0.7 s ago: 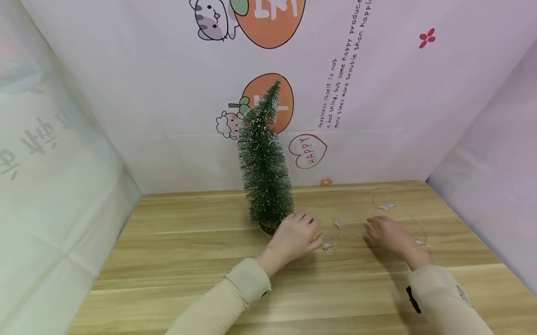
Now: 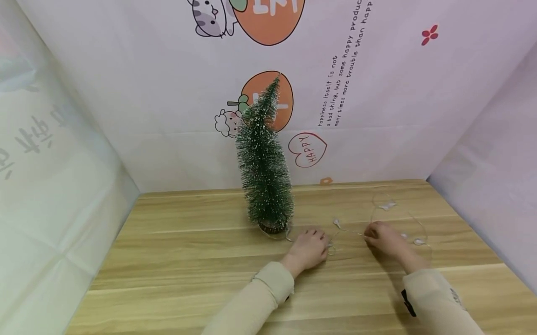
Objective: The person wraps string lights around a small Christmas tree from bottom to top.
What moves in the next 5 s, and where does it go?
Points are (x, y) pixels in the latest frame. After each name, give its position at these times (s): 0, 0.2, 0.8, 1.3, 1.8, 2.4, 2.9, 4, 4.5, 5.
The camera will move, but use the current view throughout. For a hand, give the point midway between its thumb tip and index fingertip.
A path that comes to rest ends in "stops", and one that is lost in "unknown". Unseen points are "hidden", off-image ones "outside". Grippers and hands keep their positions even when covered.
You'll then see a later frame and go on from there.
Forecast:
clear wire string lights: (349, 231) (349, 231) (349, 231) (348, 231) (345, 223) (341, 207) (344, 204) (355, 188) (365, 171) (365, 161)
left hand: (334, 244) (337, 247) (336, 251) (335, 252) (335, 234) (340, 206) (343, 205) (336, 175) (333, 160) (325, 151)
right hand: (370, 239) (372, 240) (372, 238) (373, 223) (366, 212) (355, 201) (353, 198) (384, 183) (400, 167) (407, 153)

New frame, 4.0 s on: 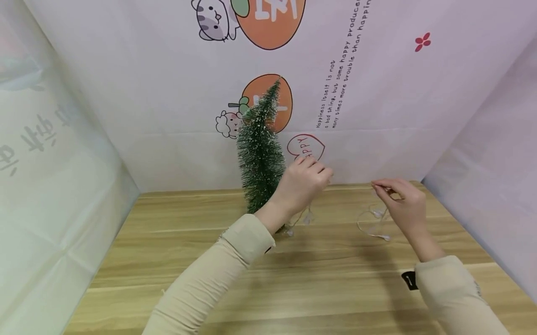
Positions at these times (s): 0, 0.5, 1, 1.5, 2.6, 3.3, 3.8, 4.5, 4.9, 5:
clear wire string lights: (351, 182) (358, 166) (358, 156) (361, 150) (376, 132) (385, 127) (392, 123) (387, 116) (382, 111) (381, 111)
left hand: (333, 174) (330, 160) (323, 151) (315, 144) (306, 130) (304, 130) (306, 139) (306, 145) stops
right hand: (380, 183) (394, 168) (402, 154) (411, 149) (450, 129) (474, 116) (478, 102) (469, 82) (462, 64) (457, 58)

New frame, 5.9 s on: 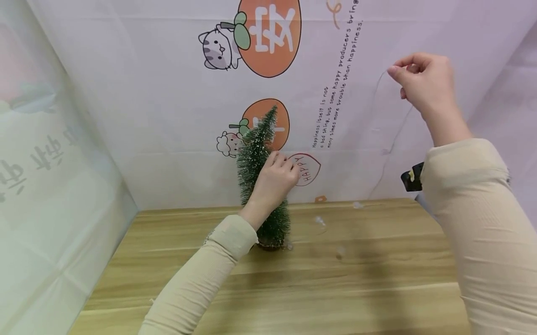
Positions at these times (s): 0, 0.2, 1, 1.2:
clear wire string lights: (369, 123) (364, 125) (333, 127) (324, 124)
left hand: (299, 168) (304, 164) (261, 101) (258, 92)
right hand: (393, 71) (388, 68) (347, 65) (341, 63)

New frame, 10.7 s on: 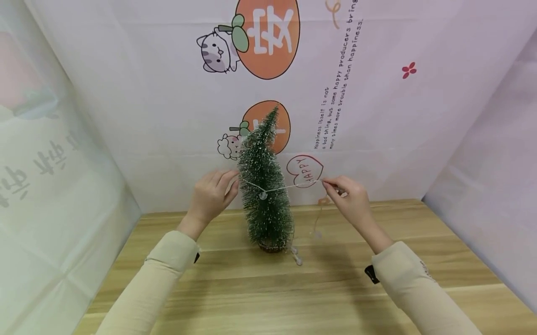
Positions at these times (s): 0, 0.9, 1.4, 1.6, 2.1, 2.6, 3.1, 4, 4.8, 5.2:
clear wire string lights: (277, 190) (311, 174) (313, 175) (313, 175) (318, 174) (316, 170) (321, 164) (338, 146) (321, 146) (315, 150)
left hand: (243, 176) (312, 176) (309, 171) (308, 170) (300, 163) (291, 157) (292, 162) (290, 169) (287, 164) (258, 156)
right hand: (329, 184) (327, 174) (328, 179) (327, 178) (340, 175) (368, 170) (382, 154) (407, 106) (380, 83) (359, 81)

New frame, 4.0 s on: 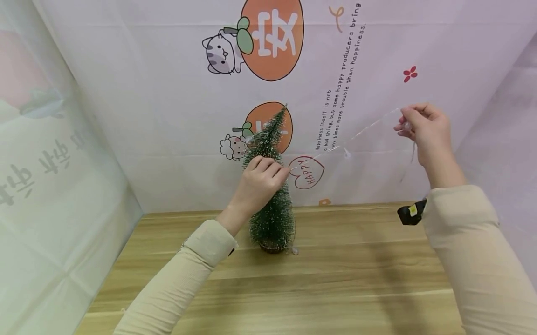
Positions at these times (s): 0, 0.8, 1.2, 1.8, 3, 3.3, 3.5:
clear wire string lights: (340, 147) (324, 147) (317, 151) (309, 152) (296, 146) stops
left hand: (293, 170) (289, 165) (261, 156) (259, 158) (257, 151) (255, 101) (259, 78)
right hand: (408, 109) (382, 86) (362, 84) (347, 81) (313, 69) (315, 66) (318, 65)

